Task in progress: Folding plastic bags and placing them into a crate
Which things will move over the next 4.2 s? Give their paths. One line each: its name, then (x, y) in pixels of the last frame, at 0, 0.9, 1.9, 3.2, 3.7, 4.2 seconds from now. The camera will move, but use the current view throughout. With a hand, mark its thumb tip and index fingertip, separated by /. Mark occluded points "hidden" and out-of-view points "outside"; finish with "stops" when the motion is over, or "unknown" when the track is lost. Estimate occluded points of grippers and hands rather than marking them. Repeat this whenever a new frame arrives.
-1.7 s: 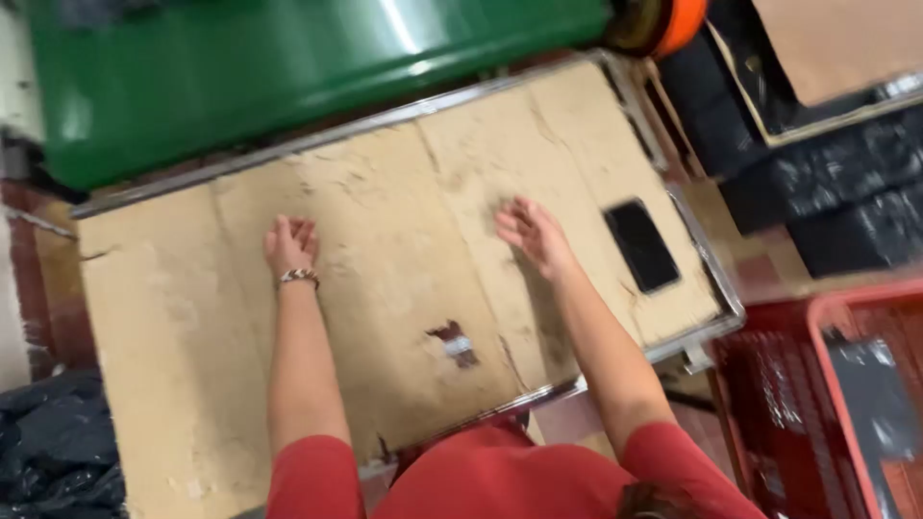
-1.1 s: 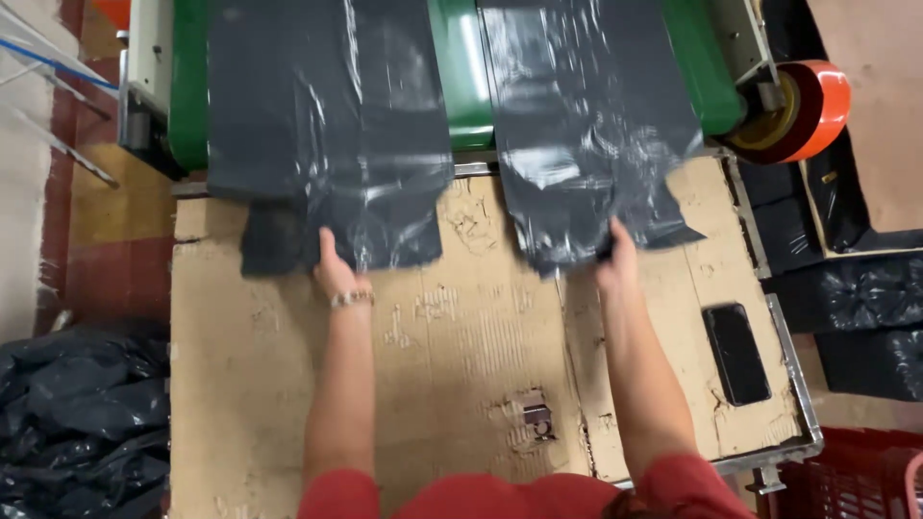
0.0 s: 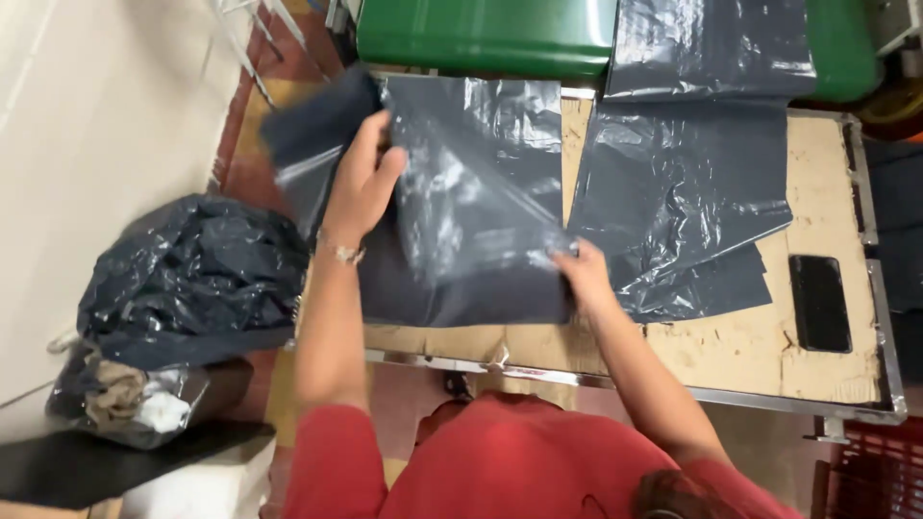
black plastic bag: (447, 202) (456, 196) (453, 243) (463, 262) (482, 267) (414, 258)
black plastic bag: (689, 166) (689, 166) (689, 166) (689, 166) (689, 166) (655, 246)
left hand: (405, 146)/(396, 114) (379, 280)/(359, 268) (342, 184)/(372, 185) (405, 353)/(388, 351) (408, 246)/(409, 251) (364, 227)/(351, 232)
right hand: (545, 249)/(551, 244) (543, 289)/(569, 257) (515, 227)/(513, 233) (409, 349)/(414, 310) (523, 306)/(514, 312) (610, 294)/(601, 291)

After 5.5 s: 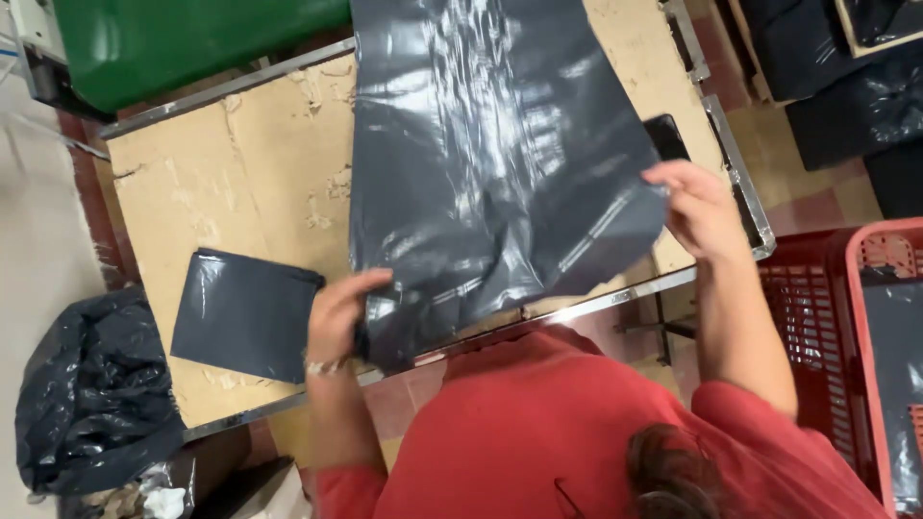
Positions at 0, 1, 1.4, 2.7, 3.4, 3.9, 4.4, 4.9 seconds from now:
black plastic bag: (490, 166) (461, 138) (459, 132) (475, 197) (481, 208) (501, 246) (548, 222) (567, 244)
left hand: (359, 303)/(390, 276) (360, 116)/(344, 120) (438, 134)/(403, 92) (388, 266)/(391, 231) (419, 305)/(405, 289) (520, 347)/(506, 336) (486, 203)/(474, 212) (495, 251)/(486, 244)
right hand: (668, 199)/(650, 169) (552, 78)/(564, 80) (521, 80)/(559, 65) (572, 228)/(564, 190) (603, 256)/(585, 243) (501, 328)/(486, 306) (592, 267)/(577, 266) (576, 267)/(588, 257)

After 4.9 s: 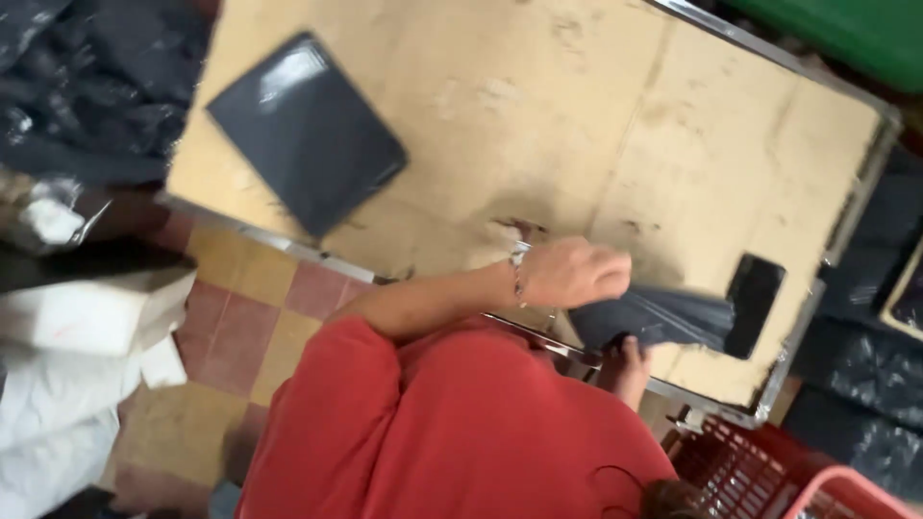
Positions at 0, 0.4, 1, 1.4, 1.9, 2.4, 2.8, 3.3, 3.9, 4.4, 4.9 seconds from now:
black plastic bag: (649, 317) (343, 166) (270, 122) (296, 124) (338, 208) outside outside outside hidden hidden hidden
left hand: (622, 290)/(617, 277) (275, 107)/(239, 97) (218, 63)/(198, 40) (285, 122)/(247, 64) (333, 163)/(346, 147) outside (660, 448)/(693, 441) (653, 431)/(677, 421) (573, 342)/(588, 329) (306, 213)/(308, 196) (302, 143)/(309, 127)
right hand: (626, 332)/(637, 330) (404, 215)/(419, 189) (334, 167)/(360, 141) (278, 225)/(260, 175) (358, 206)/(408, 152) outside outside outside outside (547, 205)/(584, 189) (534, 190)/(571, 182)

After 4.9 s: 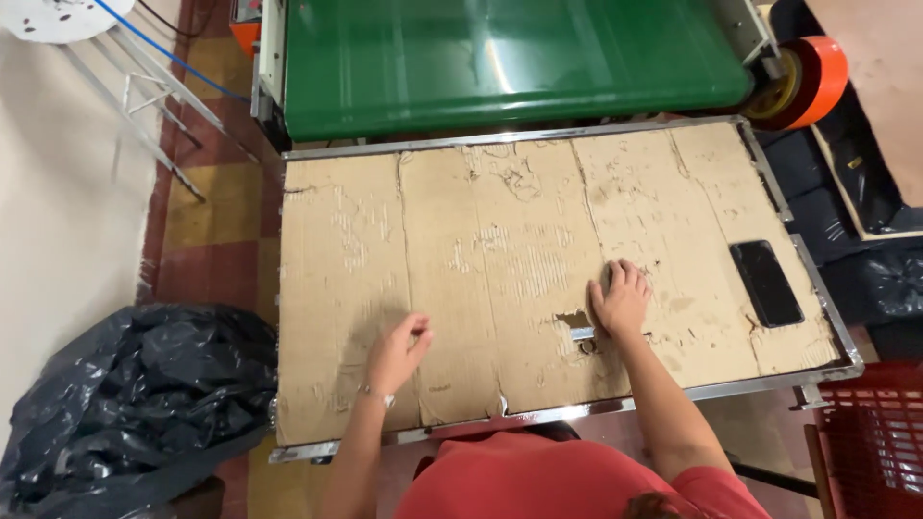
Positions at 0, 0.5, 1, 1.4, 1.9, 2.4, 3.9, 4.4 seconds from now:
black plastic bag: hidden hidden hidden (415, 60) (408, 147) (420, 313) (425, 244) (426, 259)
left hand: (431, 334)/(427, 321) (437, 202)/(433, 199) (424, 145)/(421, 152) (397, 128)/(406, 139) (395, 261)/(398, 266) (346, 430)/(350, 407) (461, 285)/(444, 250) (336, 246)/(379, 245)
right hand: (590, 282)/(612, 262) (607, 193)/(607, 193) (611, 134)/(600, 139) (629, 98)/(607, 121) (603, 318)/(598, 332) (546, 394)/(549, 394) (466, 174)/(482, 141) (480, 214)/(490, 204)

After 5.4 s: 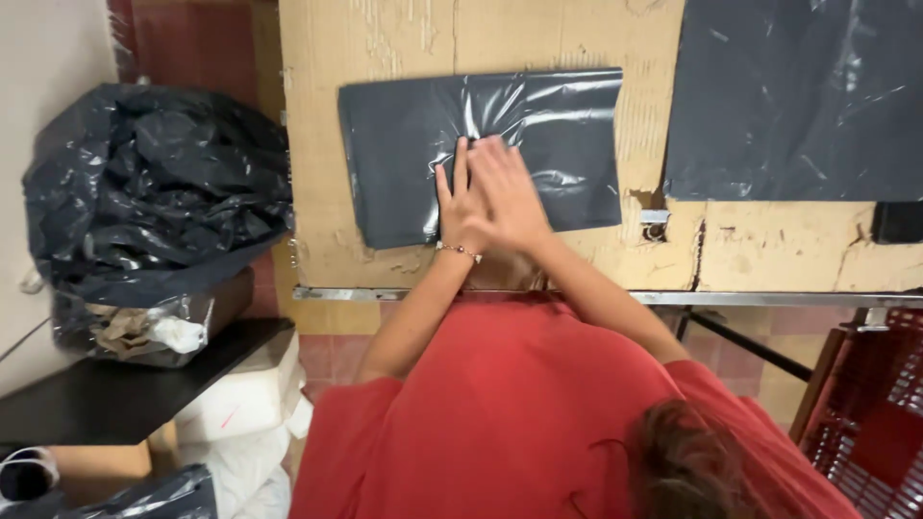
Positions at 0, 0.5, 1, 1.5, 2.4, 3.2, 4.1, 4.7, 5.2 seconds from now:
black plastic bag: (483, 156) (490, 159) (496, 156) (499, 187) (452, 202) stops
black plastic bag: (800, 101) (800, 101) (800, 101) (800, 101) (813, 84) (862, 86) outside (714, 105) (734, 82)
left hand: (507, 199)/(497, 156) (507, 134)/(502, 87) (424, 246)/(415, 235) (393, 141)/(429, 155) (750, 205)/(757, 162) (784, 216)/(791, 199) (801, 446)/(809, 434) (607, 67)/(587, 61) (629, 49)/(601, 42)
right hand: (456, 222)/(467, 153) (473, 134)/(487, 81) (466, 254)/(470, 188) (536, 221)/(522, 229) (902, 110)/outside outside outside (859, 30)/(871, 28) outside

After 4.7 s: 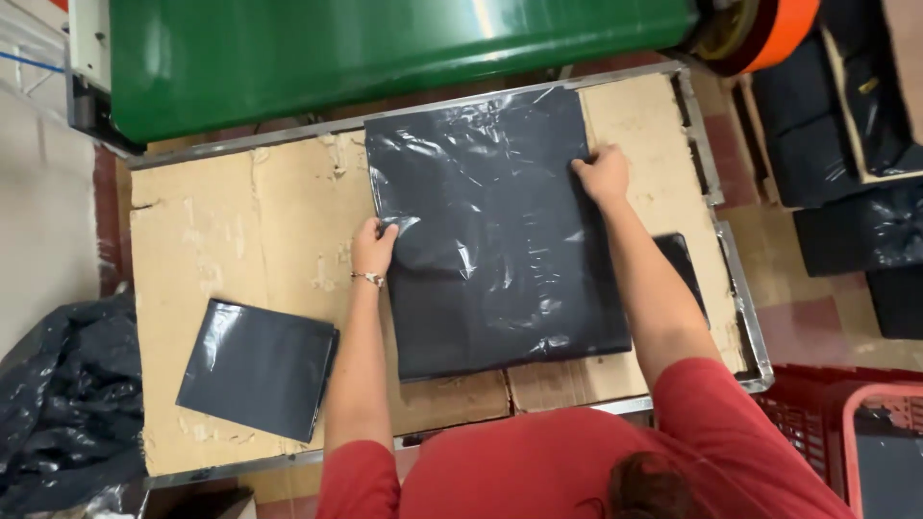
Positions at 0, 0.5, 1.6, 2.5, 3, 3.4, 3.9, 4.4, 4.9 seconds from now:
black plastic bag: (498, 234) (495, 215) (504, 281) (502, 288) (508, 297) (502, 319) (524, 299) (517, 300) (236, 385)
left hand: (398, 225)/(387, 222) (402, 213)/(381, 211) (394, 231)/(390, 231) (462, 312)/(430, 275) (444, 388)/(431, 340) (506, 396)/(489, 387) (452, 289)/(444, 300) (471, 295)/(456, 292) (180, 385)/(162, 399)
right hand: (576, 163)/(589, 159) (568, 135)/(594, 130) (599, 301)/(607, 302) (542, 297)/(565, 261) (528, 293)/(542, 254) (494, 415)/(486, 393) (568, 337)/(565, 339) (560, 341)/(565, 344) (338, 372)/(341, 349)

